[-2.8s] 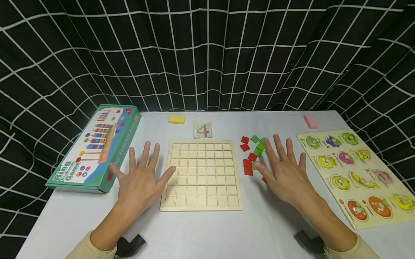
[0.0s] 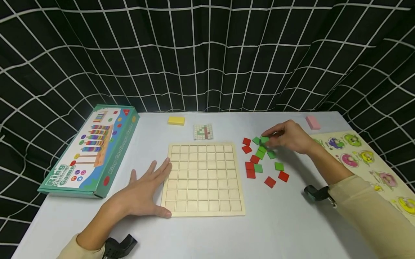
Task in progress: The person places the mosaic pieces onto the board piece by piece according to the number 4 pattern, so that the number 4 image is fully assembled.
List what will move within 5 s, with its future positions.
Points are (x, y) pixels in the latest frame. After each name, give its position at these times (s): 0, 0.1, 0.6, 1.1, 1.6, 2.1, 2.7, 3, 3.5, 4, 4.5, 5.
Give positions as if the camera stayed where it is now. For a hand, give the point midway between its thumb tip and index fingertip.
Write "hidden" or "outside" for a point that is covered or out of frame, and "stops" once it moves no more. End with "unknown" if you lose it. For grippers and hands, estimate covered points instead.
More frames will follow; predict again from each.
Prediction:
green square mosaic tile: (265, 140) (262, 139) (244, 141) (228, 144) (218, 146) (213, 147) stops
right hand: (268, 140) (266, 140) (248, 141) (233, 144) (222, 146) (218, 148) (217, 149) (218, 147) (237, 137) (258, 139) stops

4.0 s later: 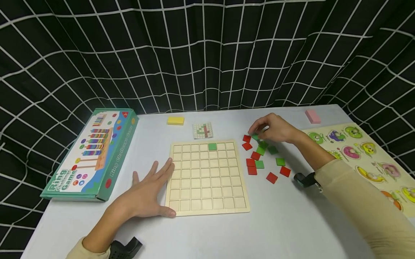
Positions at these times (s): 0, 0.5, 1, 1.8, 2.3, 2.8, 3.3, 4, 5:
green square mosaic tile: (256, 137) (256, 137) (256, 135) (248, 134) (233, 140) (219, 147) (210, 152) (205, 154) (205, 153)
right hand: (258, 135) (259, 136) (259, 135) (251, 133) (237, 140) (224, 148) (215, 152) (210, 155) (213, 151)

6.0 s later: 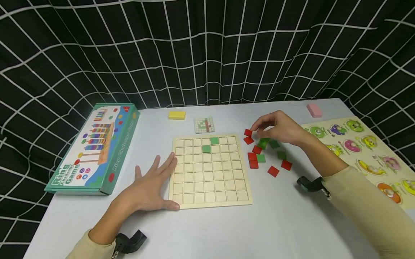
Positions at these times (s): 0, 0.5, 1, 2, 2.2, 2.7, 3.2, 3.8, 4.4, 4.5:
bright green square mosaic tile: (265, 140) (265, 140) (265, 138) (263, 137) (262, 137) (261, 135) (251, 135) (238, 141) (222, 146) (219, 148)
right hand: (259, 133) (275, 141) (273, 139) (265, 138) (265, 137) (264, 136) (255, 136) (242, 141) (226, 148) (223, 148)

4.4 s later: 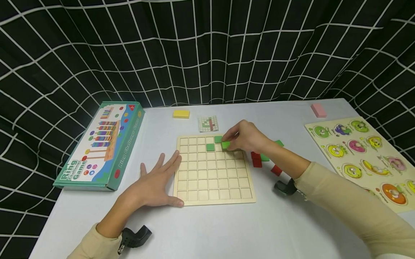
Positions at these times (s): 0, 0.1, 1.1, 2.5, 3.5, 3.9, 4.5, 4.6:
bright green square mosaic tile: (226, 145) (223, 146) (205, 153) (202, 155) stops
right hand: (230, 146) (227, 147) (209, 154) (206, 157) (223, 148) (238, 144) (261, 142) (263, 142)

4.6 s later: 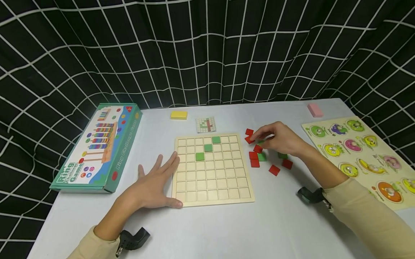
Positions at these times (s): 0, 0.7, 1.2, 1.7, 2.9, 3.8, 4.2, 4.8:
bright green square mosaic tile: hidden (263, 144) (262, 144) (263, 142) (243, 146) (217, 159) (207, 163) (195, 166)
right hand: (260, 142) (266, 144) (265, 144) (265, 143) (246, 147) (220, 160) (209, 164) (199, 167)

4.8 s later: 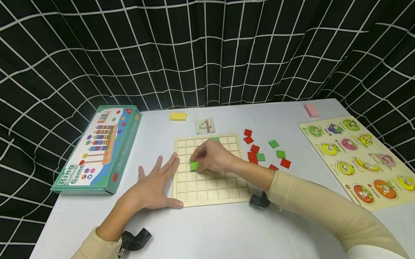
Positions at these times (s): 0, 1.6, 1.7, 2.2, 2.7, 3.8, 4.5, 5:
right hand: (199, 168) (195, 168) (196, 168) (198, 165) (207, 158) (236, 145) (265, 138) (273, 140)

